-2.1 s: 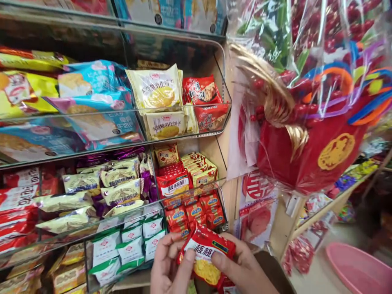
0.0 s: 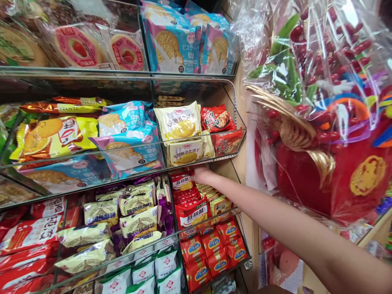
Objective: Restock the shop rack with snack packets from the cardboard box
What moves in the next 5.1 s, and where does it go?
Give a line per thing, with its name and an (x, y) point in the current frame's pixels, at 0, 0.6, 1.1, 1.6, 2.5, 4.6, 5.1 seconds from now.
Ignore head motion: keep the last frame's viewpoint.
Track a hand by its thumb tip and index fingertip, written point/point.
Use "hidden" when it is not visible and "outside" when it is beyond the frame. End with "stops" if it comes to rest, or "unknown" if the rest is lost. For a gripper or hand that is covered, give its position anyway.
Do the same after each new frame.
red walnut shortbread packet: hidden outside outside outside outside (183, 181) (183, 182)

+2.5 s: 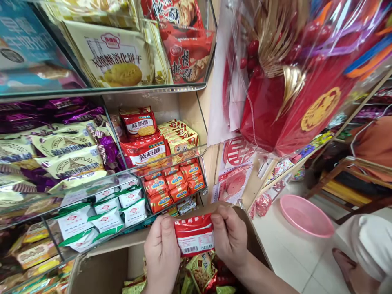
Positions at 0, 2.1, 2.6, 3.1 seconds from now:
red walnut shortbread packet: (195, 234) (133, 126) (132, 126) (138, 127)
right hand: (217, 217)/(216, 226) (140, 131)/(145, 121) (138, 135)/(143, 121) (160, 118)/(167, 114)

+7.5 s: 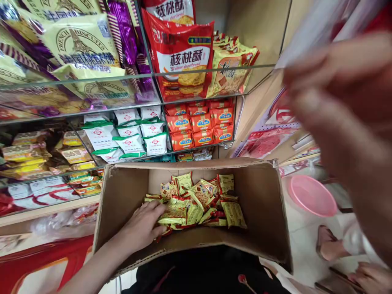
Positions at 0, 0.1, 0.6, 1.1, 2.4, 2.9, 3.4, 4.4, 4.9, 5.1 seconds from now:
red walnut shortbread packet: hidden hidden hidden hidden (195, 187) (216, 136) outside (162, 10) hidden hidden
left hand: (164, 227)/(170, 214) (171, 218)/(176, 213) (199, 208)/(200, 212) (200, 203)/(203, 205) (173, 172)/(180, 183) unknown
right hand: (286, 99)/(273, 97) (247, 189)/(240, 186) (230, 221)/(225, 221) unknown

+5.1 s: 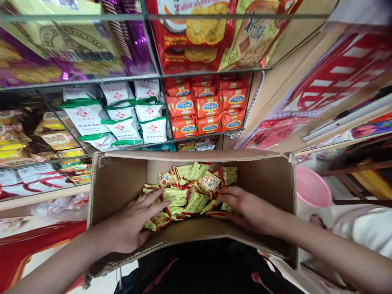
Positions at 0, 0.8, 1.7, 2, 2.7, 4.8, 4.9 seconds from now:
red walnut shortbread packet: hidden hidden hidden hidden hidden (195, 105) (191, 133)
left hand: (143, 222)/(169, 203) (164, 191)/(157, 188) (157, 178)/(151, 171) (131, 173)/(120, 159) (109, 182)/(99, 172) (111, 66)/(172, 98) (149, 95)/(166, 102)
right hand: (229, 212)/(216, 204) (213, 181)/(209, 163) (223, 208)/(221, 210) (223, 209)/(221, 208) (205, 202)/(204, 195) unknown

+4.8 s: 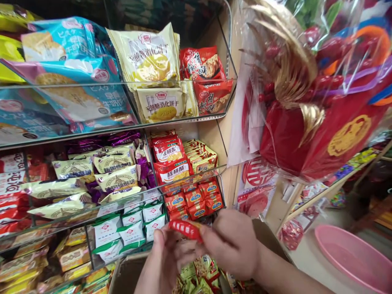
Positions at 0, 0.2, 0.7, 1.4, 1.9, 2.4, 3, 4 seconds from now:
red walnut shortbread packet: (186, 230) (187, 239) (185, 239) (172, 148) (165, 150) (170, 151) stops
left hand: (158, 225)/(177, 219) (169, 230)/(174, 218) (172, 232)/(166, 216) (171, 201)/(168, 174) (174, 189)/(168, 166) (154, 254)/(168, 241) outside (164, 242)/(172, 234)
right hand: (204, 234)/(204, 243) (188, 274)/(188, 276) (193, 246)/(194, 242) (181, 146)/(179, 138) (173, 150)/(177, 141) (211, 207)/(207, 206) outside (207, 234)/(205, 234)

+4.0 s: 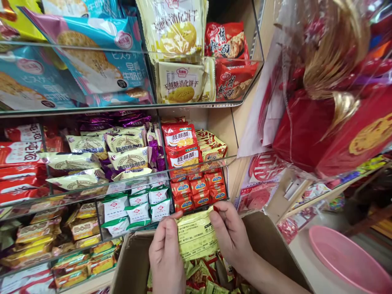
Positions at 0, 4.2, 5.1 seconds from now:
yellow snack packet: (197, 234) (196, 123) (196, 123)
left hand: (172, 221)/(178, 215) (179, 257)/(175, 258) (157, 218)/(161, 236)
right hand: (213, 217)/(211, 217) outside/(221, 284) (250, 206)/(251, 222)

